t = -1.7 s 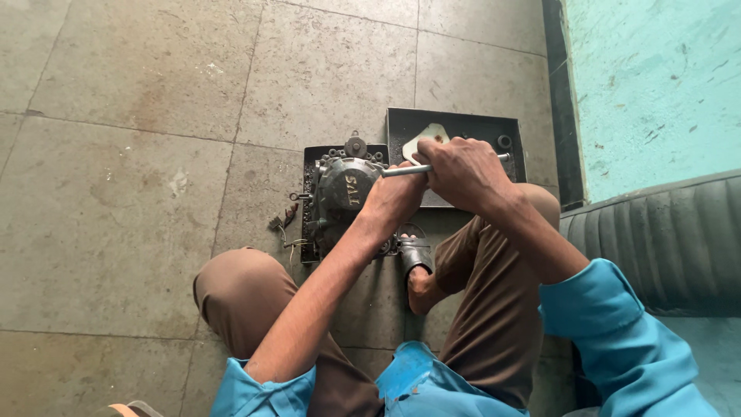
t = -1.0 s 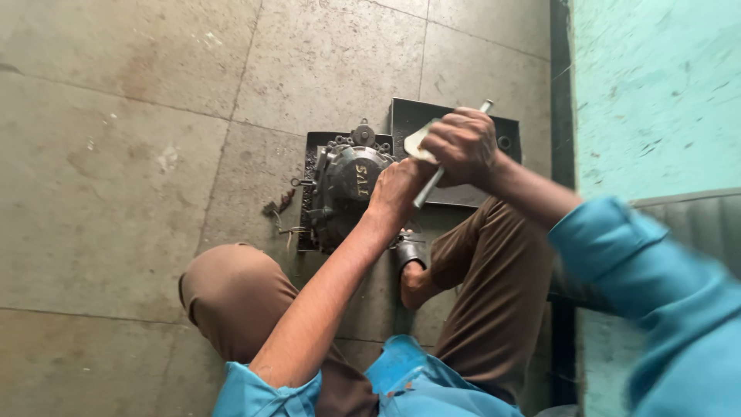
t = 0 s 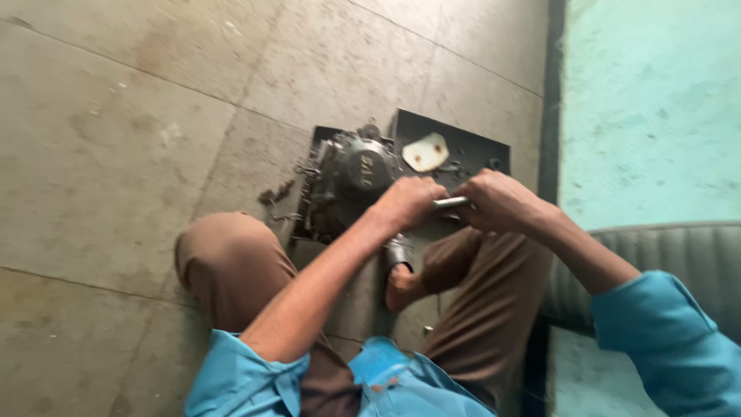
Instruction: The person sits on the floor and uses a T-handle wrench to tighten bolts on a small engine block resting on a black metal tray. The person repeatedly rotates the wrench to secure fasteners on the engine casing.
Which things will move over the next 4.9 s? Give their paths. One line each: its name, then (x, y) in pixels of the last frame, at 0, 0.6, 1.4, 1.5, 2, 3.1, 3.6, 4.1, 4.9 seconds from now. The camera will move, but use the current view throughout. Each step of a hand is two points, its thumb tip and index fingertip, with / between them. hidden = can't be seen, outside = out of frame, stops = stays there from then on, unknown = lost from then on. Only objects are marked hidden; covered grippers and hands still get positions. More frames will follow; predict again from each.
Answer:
steel T-handle wrench: (469, 200) (467, 195) (488, 205) (487, 211) (483, 191) (458, 223) (459, 226) (462, 216) (453, 191)
left hand: (439, 202)/(441, 200) (443, 196)/(447, 194) (450, 198)/(450, 197) (448, 202)/(449, 202) (452, 206)/(456, 205) (429, 223)/(431, 219) (429, 231)/(437, 218) (427, 232)/(437, 214) (434, 210)/(432, 183)
right hand: (463, 210)/(454, 205) (468, 203)/(463, 200) (472, 207)/(465, 205) (463, 217)/(470, 210) (470, 192)/(485, 212) (448, 233)/(432, 226) (439, 231)/(436, 232) (446, 221)/(440, 226) (429, 200)/(438, 205)

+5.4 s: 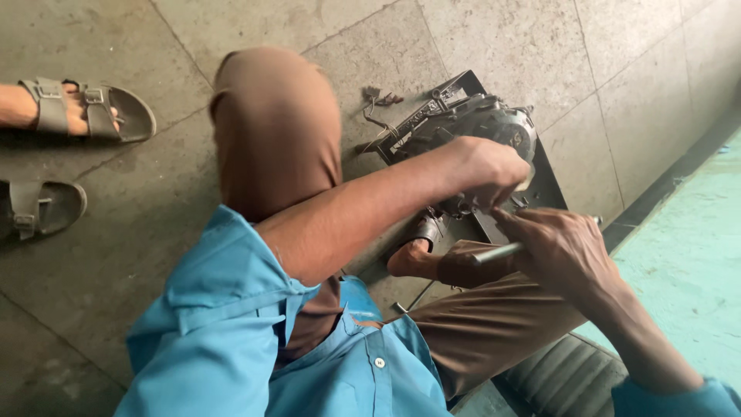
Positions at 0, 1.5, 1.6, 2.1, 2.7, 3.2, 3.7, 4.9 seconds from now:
steel T-handle wrench: (527, 241) (532, 201) (533, 199) (526, 204) (551, 181) (537, 155) (549, 146) (551, 151)
left hand: (483, 206)/(491, 205) (507, 174)/(509, 177) (503, 176)/(507, 177) (491, 175)/(489, 178) (502, 153)/(502, 153) (496, 145)/(491, 145) (504, 145)/(500, 145) (498, 152)/(498, 140)
right hand: (522, 253)/(489, 207) (516, 204)/(487, 188) (517, 212)/(488, 187) (493, 210)/(502, 197) (551, 189)/(517, 160) (536, 164)/(497, 150) (544, 154)/(497, 144) (535, 158)/(500, 137)

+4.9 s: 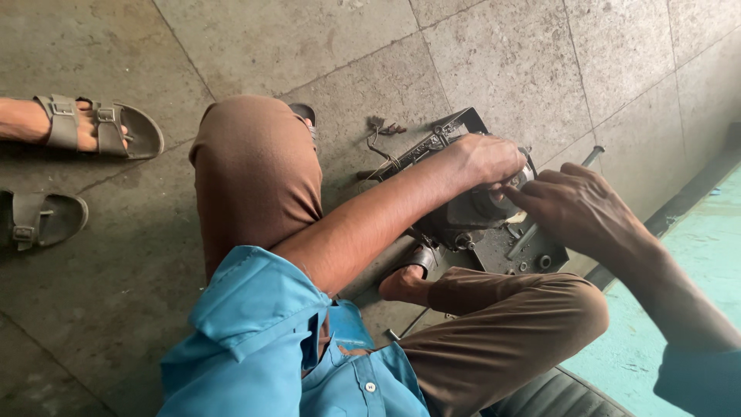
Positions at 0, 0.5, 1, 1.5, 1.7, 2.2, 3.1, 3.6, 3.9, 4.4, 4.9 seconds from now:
steel T-handle wrench: (549, 202) (542, 188) (500, 164) (519, 170) (539, 178) (542, 161) (557, 167) (568, 165) (558, 167) (550, 170) (563, 124)
left hand: (497, 197)/(497, 183) (501, 168)/(501, 168) (458, 156)/(456, 159) (486, 209)/(462, 175) (489, 190)/(495, 183) (495, 182)/(525, 146) (509, 160)/(509, 158) (519, 150)/(516, 154) (510, 154)/(508, 153) (498, 158)/(490, 159) (496, 143)/(501, 144)
right hand: (532, 209)/(498, 187) (511, 207)/(493, 197) (506, 176)/(512, 156) (511, 174)/(524, 155) (517, 186)/(545, 163) (540, 178)/(548, 174) (560, 160)/(577, 154) (565, 156)/(579, 153) (565, 158)/(580, 148) (568, 163)/(577, 150) (571, 113)/(568, 152)

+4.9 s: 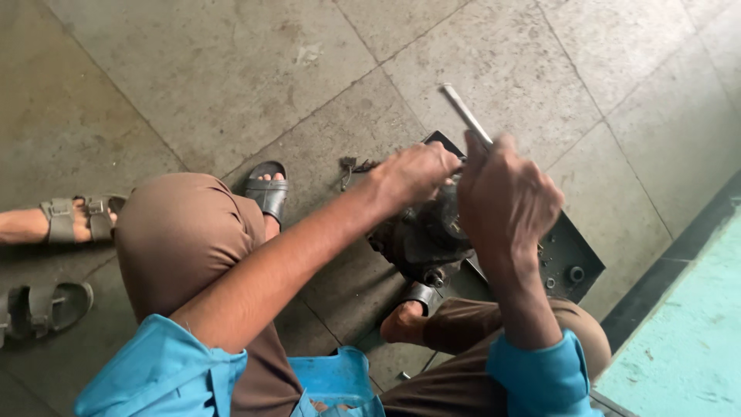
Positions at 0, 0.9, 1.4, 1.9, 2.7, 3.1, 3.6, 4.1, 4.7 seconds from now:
steel T-handle wrench: (486, 148) (511, 172) (509, 168) (503, 167) (502, 133) (479, 137) (478, 139) (475, 134) (535, 140)
left hand: (437, 175)/(443, 176) (471, 169)/(473, 164) (465, 167)/(472, 164) (469, 165)/(469, 170) (461, 151)/(470, 145) (452, 158)/(457, 154) (449, 155)/(456, 147) (444, 154)/(439, 154) (499, 159)/(491, 157)
right hand: (477, 143)/(489, 179) (490, 168)/(509, 175) (491, 167)/(506, 166) (493, 165)/(496, 165) (479, 107)/(498, 146) (489, 108)/(485, 140) (474, 135)/(511, 151) (473, 130)/(504, 150) (547, 128)/(559, 127)

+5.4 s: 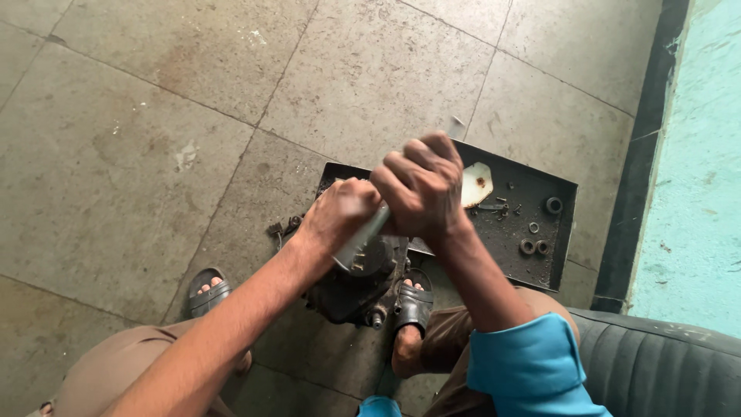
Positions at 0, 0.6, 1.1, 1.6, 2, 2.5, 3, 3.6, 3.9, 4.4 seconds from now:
steel T-handle wrench: (396, 197) (398, 194) (409, 162) (427, 190) (425, 188) (431, 218) (431, 217) (438, 206) (440, 184) (450, 209)
left hand: (377, 209)/(372, 209) (371, 201)/(387, 202) (389, 179)/(387, 181) (412, 206)/(407, 202) (401, 199)/(403, 194) (411, 221)/(415, 221) (418, 218)/(418, 218) (421, 203)/(425, 206) (410, 202)/(416, 192) (425, 209)/(417, 217)
right hand: (347, 191)/(387, 186) (359, 202)/(426, 194) (379, 168)/(422, 156) (410, 176)/(454, 195) (402, 174)/(452, 194) (393, 196)/(444, 206) (382, 225)/(426, 191) (377, 184)/(418, 184) (416, 154)/(444, 187) (412, 178)/(454, 213)

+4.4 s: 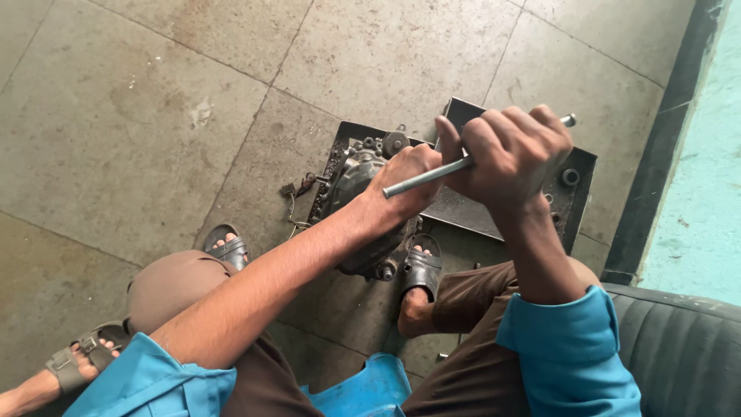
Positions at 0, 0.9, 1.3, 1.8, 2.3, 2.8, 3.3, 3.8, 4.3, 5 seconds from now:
steel T-handle wrench: (472, 160) (474, 163) (479, 162) (505, 127) (476, 152) (496, 172) (488, 220) (481, 233) (499, 249) (478, 260)
left hand: (444, 165)/(435, 173) (441, 170)/(443, 174) (448, 169)/(445, 165) (468, 159)/(482, 145) (451, 153)/(464, 153) (474, 182)/(484, 180) (462, 225)/(465, 214) (446, 233)/(460, 225) (467, 249)/(472, 248) (455, 258)/(458, 244)
right hand: (439, 119)/(480, 159) (429, 130)/(475, 150) (448, 128)/(472, 145) (464, 107)/(495, 138) (452, 171)/(465, 164) (475, 197)/(498, 192) (466, 243)/(487, 235) (451, 235)/(463, 222) (478, 269)/(484, 262) (462, 281)/(468, 281)

